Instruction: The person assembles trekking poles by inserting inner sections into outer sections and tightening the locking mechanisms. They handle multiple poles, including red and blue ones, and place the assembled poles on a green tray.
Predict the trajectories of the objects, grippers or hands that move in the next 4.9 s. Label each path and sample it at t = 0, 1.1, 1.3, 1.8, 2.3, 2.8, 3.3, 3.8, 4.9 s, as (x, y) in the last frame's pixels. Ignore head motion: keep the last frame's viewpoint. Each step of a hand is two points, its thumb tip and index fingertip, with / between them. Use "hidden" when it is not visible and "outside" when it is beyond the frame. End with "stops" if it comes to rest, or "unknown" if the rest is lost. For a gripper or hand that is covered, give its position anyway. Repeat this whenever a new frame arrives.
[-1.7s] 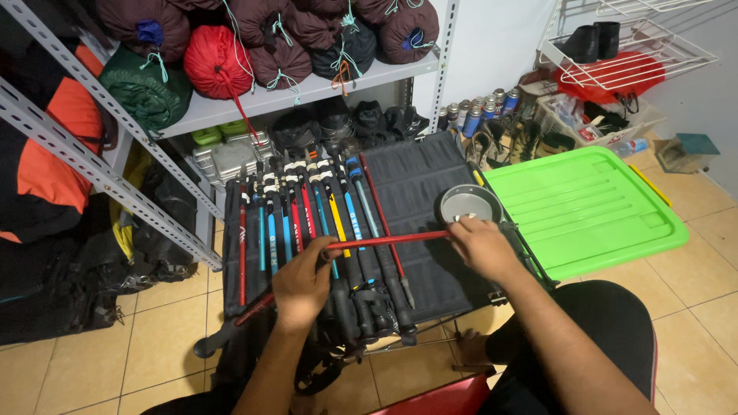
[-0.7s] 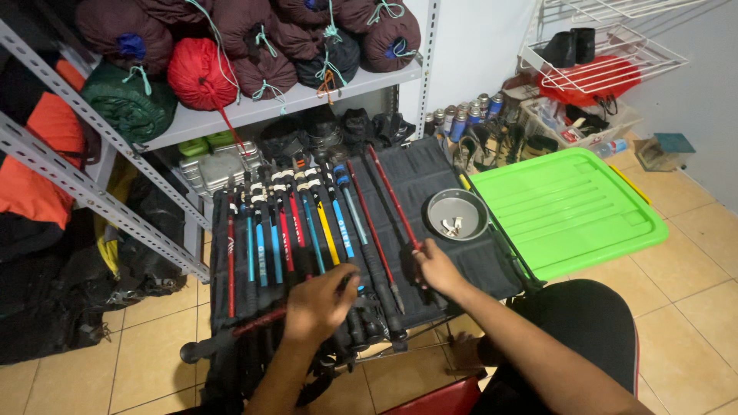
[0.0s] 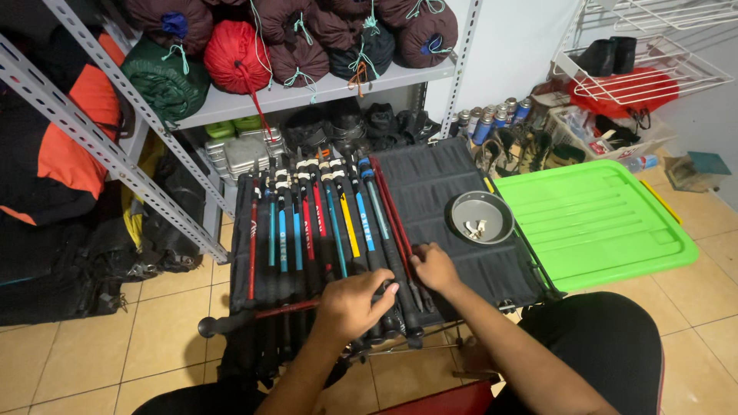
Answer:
thin red pole tip section: (394, 234) (394, 234) (394, 234) (394, 234) (394, 234) (394, 234) (394, 234) (394, 234) (398, 213)
red pole middle section: (401, 228) (403, 231) (403, 231) (403, 231) (403, 231) (403, 231) (403, 231) (403, 231) (403, 211)
red pole section with black grip: (283, 309) (409, 201) (430, 190) (413, 213) (414, 211) (410, 219) (429, 201) (409, 215) (408, 207)
left hand: (393, 286)/(387, 281) (428, 323)/(448, 301) (394, 300)/(394, 278) (406, 316)/(409, 291) (411, 319)/(412, 296) (408, 319)/(411, 297) (407, 320)/(412, 297) stops
right hand: (413, 257)/(414, 252) (430, 236)/(421, 239) (439, 238)/(439, 235) (426, 252)/(427, 249) (425, 253)/(429, 249) (420, 256)/(427, 259) (434, 244)/(436, 243) (422, 252)/(424, 256) (413, 241)/(420, 239)

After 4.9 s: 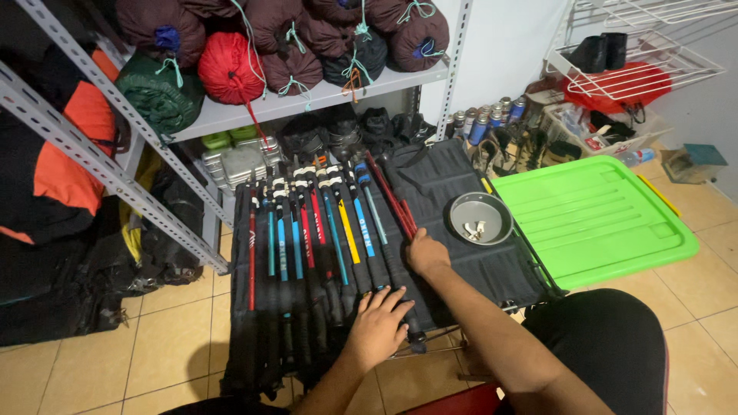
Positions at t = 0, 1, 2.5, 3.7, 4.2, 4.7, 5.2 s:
thin red pole tip section: (398, 217) (568, 180) (527, 214) (526, 227) stops
red pole middle section: (402, 216) (575, 177) (534, 214) (531, 226) stops
red pole section with black grip: (407, 211) (593, 145) (554, 193) (554, 201) stops
left hand: (406, 326)/(412, 303) (413, 326)/(417, 308) (413, 313)/(415, 297) (414, 313)/(416, 299) stops
right hand: (413, 245)/(420, 243) (568, 219)/(577, 221) (538, 235)/(543, 238) (535, 242)/(549, 242) (538, 239)/(550, 237) (543, 231)/(550, 236) (543, 234)/(551, 239)

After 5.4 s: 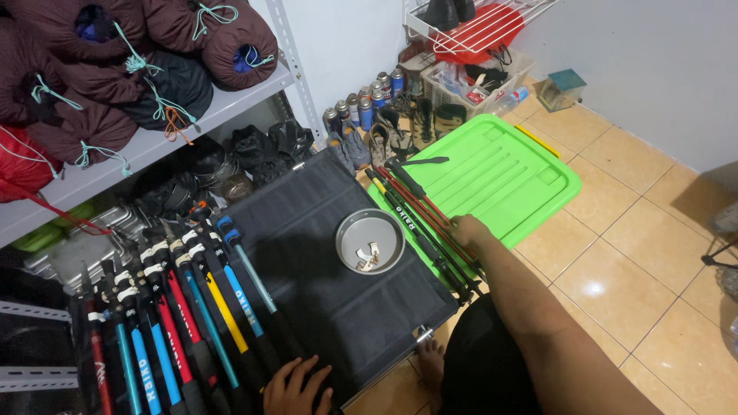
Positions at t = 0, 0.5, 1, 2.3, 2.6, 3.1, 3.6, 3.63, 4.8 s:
teal trekking pole with blue locks: (274, 311) (274, 311) (274, 311) (269, 341) (205, 400) outside outside outside outside
left hand: (330, 389)/(329, 367) (330, 387)/(330, 364) (314, 379)/(315, 355) (276, 371)/(271, 351) (269, 365)/(256, 347) outside/(177, 395) outside/(214, 399) (237, 412)/(225, 390) (293, 375)/(286, 353)
right hand: (443, 225)/(452, 222) (443, 220)/(452, 212) (381, 284)/(380, 270) (324, 339)/(326, 343) (275, 408)/(276, 393) (343, 289)/(341, 227) (348, 324)/(351, 300) (346, 328)/(346, 305) (319, 360)/(320, 335)

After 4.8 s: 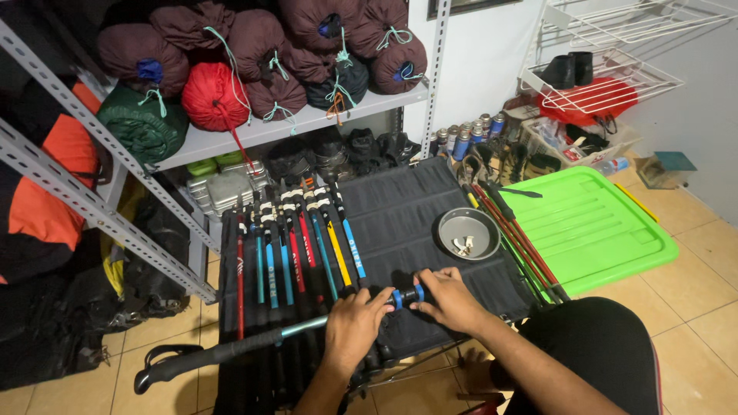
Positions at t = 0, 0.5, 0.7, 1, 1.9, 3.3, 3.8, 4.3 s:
left hand: (391, 307)/(391, 289) (391, 309)/(389, 289) (391, 308)/(389, 288) (386, 305)/(384, 285) (384, 308)/(379, 293) (372, 313)/(394, 288) stops
right hand: (411, 307)/(418, 287) (410, 308)/(419, 291) (412, 309)/(419, 292) (412, 308)/(421, 301) (411, 301)/(413, 281) (415, 302)/(415, 314) (412, 299)/(403, 302) (408, 306)/(405, 304)

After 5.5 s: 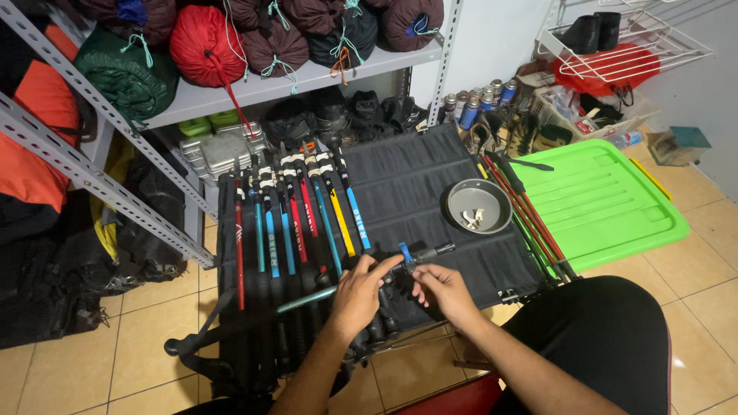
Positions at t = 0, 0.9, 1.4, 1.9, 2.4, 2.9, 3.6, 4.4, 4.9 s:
left hand: (379, 281)/(400, 258) (378, 284)/(401, 260) (378, 285)/(400, 260) (366, 289)/(399, 260) (378, 284)/(400, 261) (378, 284)/(400, 257) (379, 285)/(401, 257) (380, 281)/(397, 252) (385, 280)/(402, 250)

